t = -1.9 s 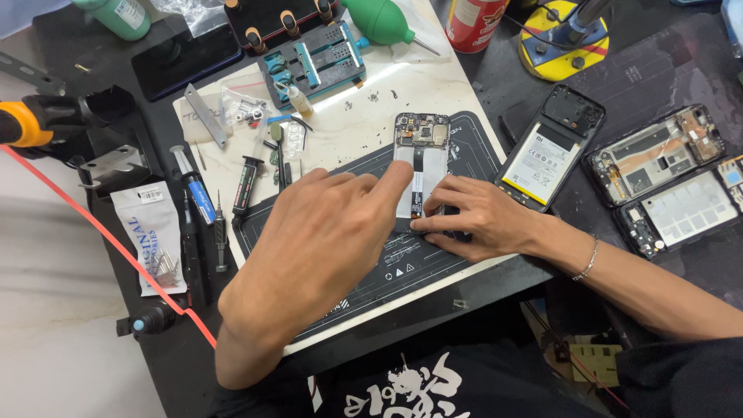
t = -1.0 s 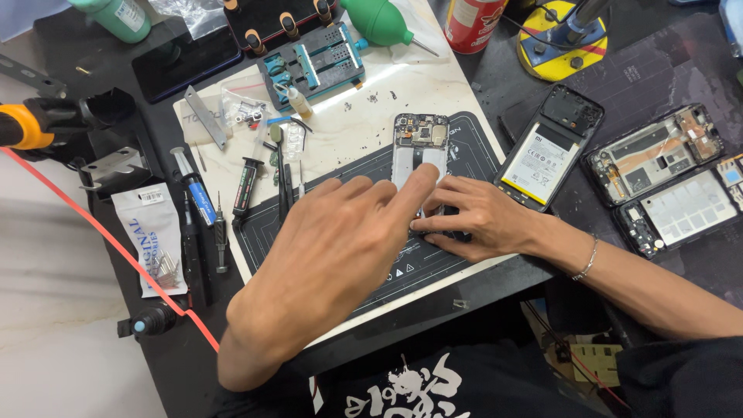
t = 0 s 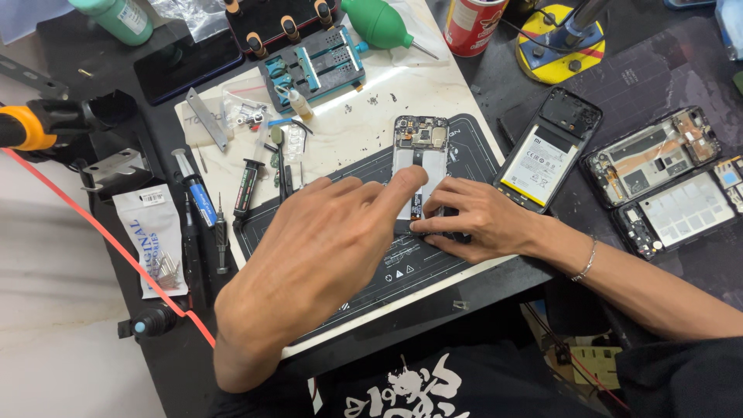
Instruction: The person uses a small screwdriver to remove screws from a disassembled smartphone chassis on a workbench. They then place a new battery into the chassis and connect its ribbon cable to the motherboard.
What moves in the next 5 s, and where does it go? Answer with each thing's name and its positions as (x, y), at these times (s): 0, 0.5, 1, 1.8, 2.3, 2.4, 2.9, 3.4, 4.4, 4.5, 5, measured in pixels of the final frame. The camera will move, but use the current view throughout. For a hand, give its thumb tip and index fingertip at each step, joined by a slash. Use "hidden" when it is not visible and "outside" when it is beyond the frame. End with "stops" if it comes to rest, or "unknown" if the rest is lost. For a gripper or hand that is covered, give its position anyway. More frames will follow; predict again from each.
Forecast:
small black precision screwdriver: hidden hidden (356, 130) (350, 113) (348, 113) (348, 111) (349, 110) (350, 114) (366, 155) (368, 161) (366, 163)
left hand: (374, 227)/(410, 172) (360, 198)/(368, 172) (338, 135)/(335, 127) (333, 113)/(327, 109) (333, 112)/(327, 107) (332, 112)/(327, 109) (335, 112)/(332, 108) (331, 117)/(327, 112) (341, 152)/(338, 150) (343, 161)/(340, 155) (342, 160)/(336, 155)
right hand: (434, 243)/(414, 229) (434, 243)/(414, 229) (437, 222)/(424, 210) (452, 168)/(449, 159) (455, 154)/(453, 144) (449, 154)/(448, 137) (433, 150)/(432, 107) (440, 137)/(442, 106) (430, 183)/(421, 159) (429, 187)/(423, 169) (428, 183)/(425, 171)

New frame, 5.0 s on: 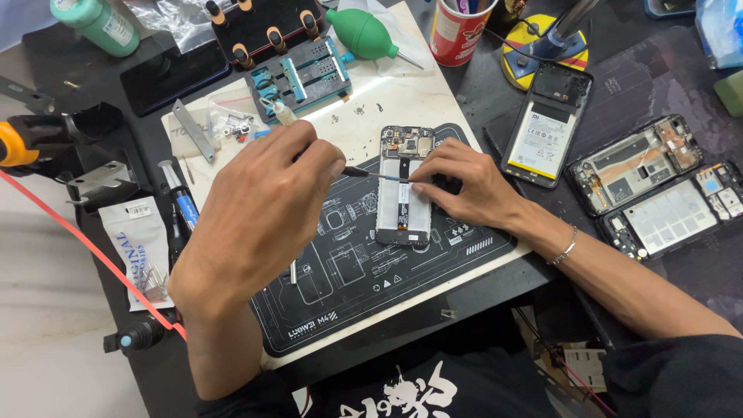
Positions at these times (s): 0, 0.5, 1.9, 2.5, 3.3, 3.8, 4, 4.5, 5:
small black precision screwdriver: (355, 172) (352, 169) (359, 167) (359, 167) (329, 186) hidden hidden hidden hidden
left hand: (332, 168)/(326, 164) (331, 164)/(320, 165) (340, 167)/(332, 164) (340, 171)/(340, 159) (360, 183)/(335, 189) (406, 227)/(380, 221) (410, 226)/(385, 223) (396, 233)/(400, 216) (418, 222)/(421, 176)
right hand: (417, 192)/(414, 180) (420, 184)/(412, 175) (430, 176)/(424, 168) (434, 171)/(428, 164) (429, 188)/(418, 168) (425, 193)/(415, 174) (425, 199)/(414, 181) (430, 240)/(424, 219) (431, 238)/(440, 216)

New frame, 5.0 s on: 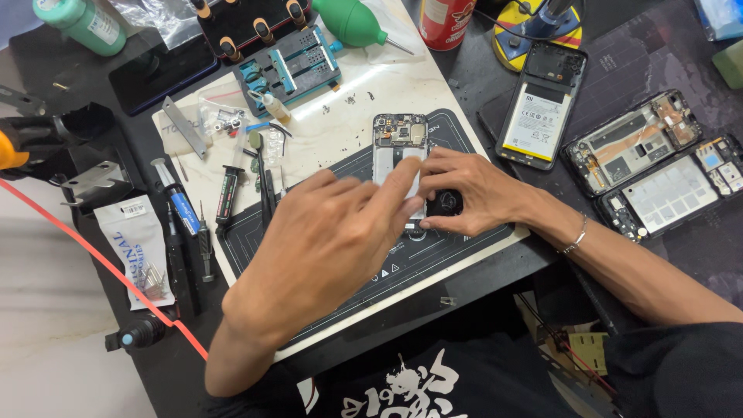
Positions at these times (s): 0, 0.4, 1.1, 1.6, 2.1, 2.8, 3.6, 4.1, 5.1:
left hand: (409, 209)/(409, 162) (400, 223)/(433, 159) (400, 223)/(426, 178) (399, 209)/(420, 168) (389, 218)/(397, 198) (396, 232)/(423, 194) (412, 232)/(405, 217) (401, 233)/(403, 200) (415, 245)/(442, 191)
right hand: (427, 225)/(436, 202) (439, 222)/(421, 206) (446, 209)/(429, 190) (428, 223)/(427, 196) (429, 226)/(432, 205) (434, 222)/(429, 196) (432, 223)/(429, 195) (429, 224)/(432, 200) (437, 221)/(432, 201)

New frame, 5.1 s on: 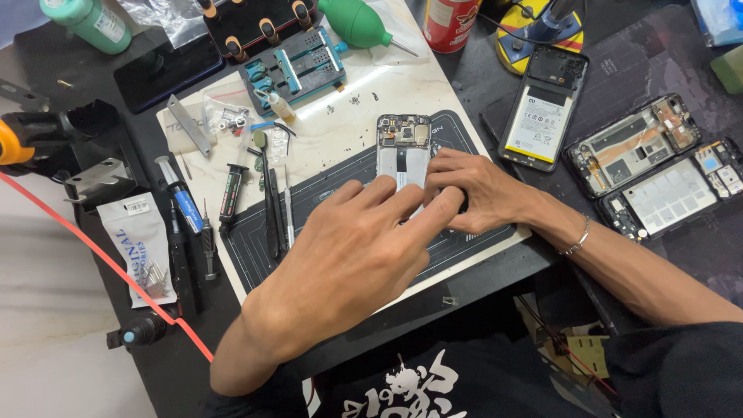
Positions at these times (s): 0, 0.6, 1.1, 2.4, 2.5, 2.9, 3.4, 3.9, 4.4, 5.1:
left hand: (422, 244)/(451, 191) (417, 236)/(451, 184) (399, 225)/(437, 181) (400, 224)/(421, 191) (406, 231)/(438, 185) (397, 224)/(426, 183) (418, 258)/(446, 205) (420, 259)/(454, 207) (411, 234)/(434, 193) (410, 224)/(443, 179)

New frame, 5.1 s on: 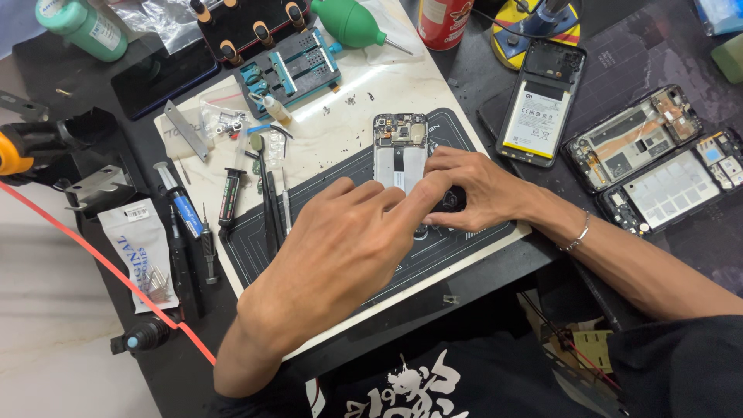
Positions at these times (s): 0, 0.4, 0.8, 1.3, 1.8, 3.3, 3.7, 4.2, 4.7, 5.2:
left hand: (403, 223)/(434, 177) (402, 226)/(434, 177) (403, 224)/(431, 185) (411, 223)/(427, 194) (414, 221)/(429, 195) (409, 222)/(423, 193) (408, 222)/(424, 192) (403, 228)/(425, 192) (386, 211)/(397, 180) (366, 185)/(365, 168)
right hand: (430, 225)/(427, 196) (431, 224)/(428, 197) (431, 224)/(426, 196) (434, 220)/(430, 196) (437, 218)/(430, 197) (450, 216)/(423, 196) (451, 213)/(424, 196) (450, 210)/(431, 195) (455, 216)/(427, 212) (454, 214)/(430, 208)

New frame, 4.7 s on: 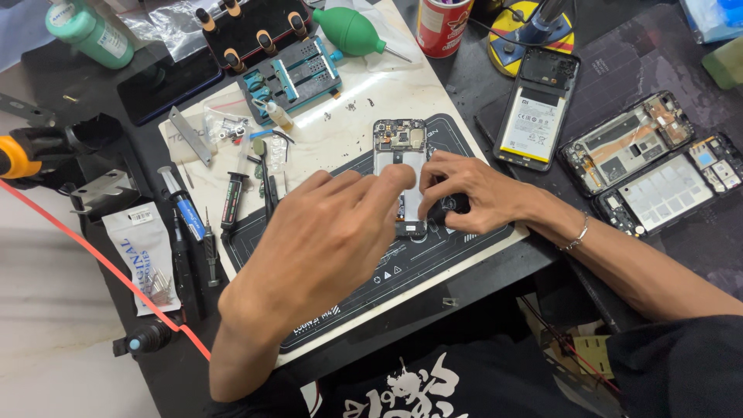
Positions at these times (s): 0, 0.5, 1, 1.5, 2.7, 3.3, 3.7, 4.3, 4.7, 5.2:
small black precision screwdriver: hidden hidden hidden hidden hidden hidden (334, 188) (302, 145) (317, 123) (328, 120)
left hand: (386, 215)/(397, 184) (366, 190)/(365, 172) (371, 190)/(371, 175) (376, 190)/(375, 172) (363, 189)/(366, 168) (370, 190)/(372, 173) (327, 169)/(323, 149) (290, 144)/(276, 147) (307, 129)/(300, 131) (317, 125)/(312, 127)
right hand: (454, 220)/(427, 217) (453, 218)/(429, 213) (455, 219)/(422, 215) (453, 218)/(429, 216) (453, 217)/(429, 213) (453, 216)/(429, 213) (426, 217)/(430, 207) (412, 168)/(406, 117) (411, 166)/(409, 113) (407, 160)/(402, 113)

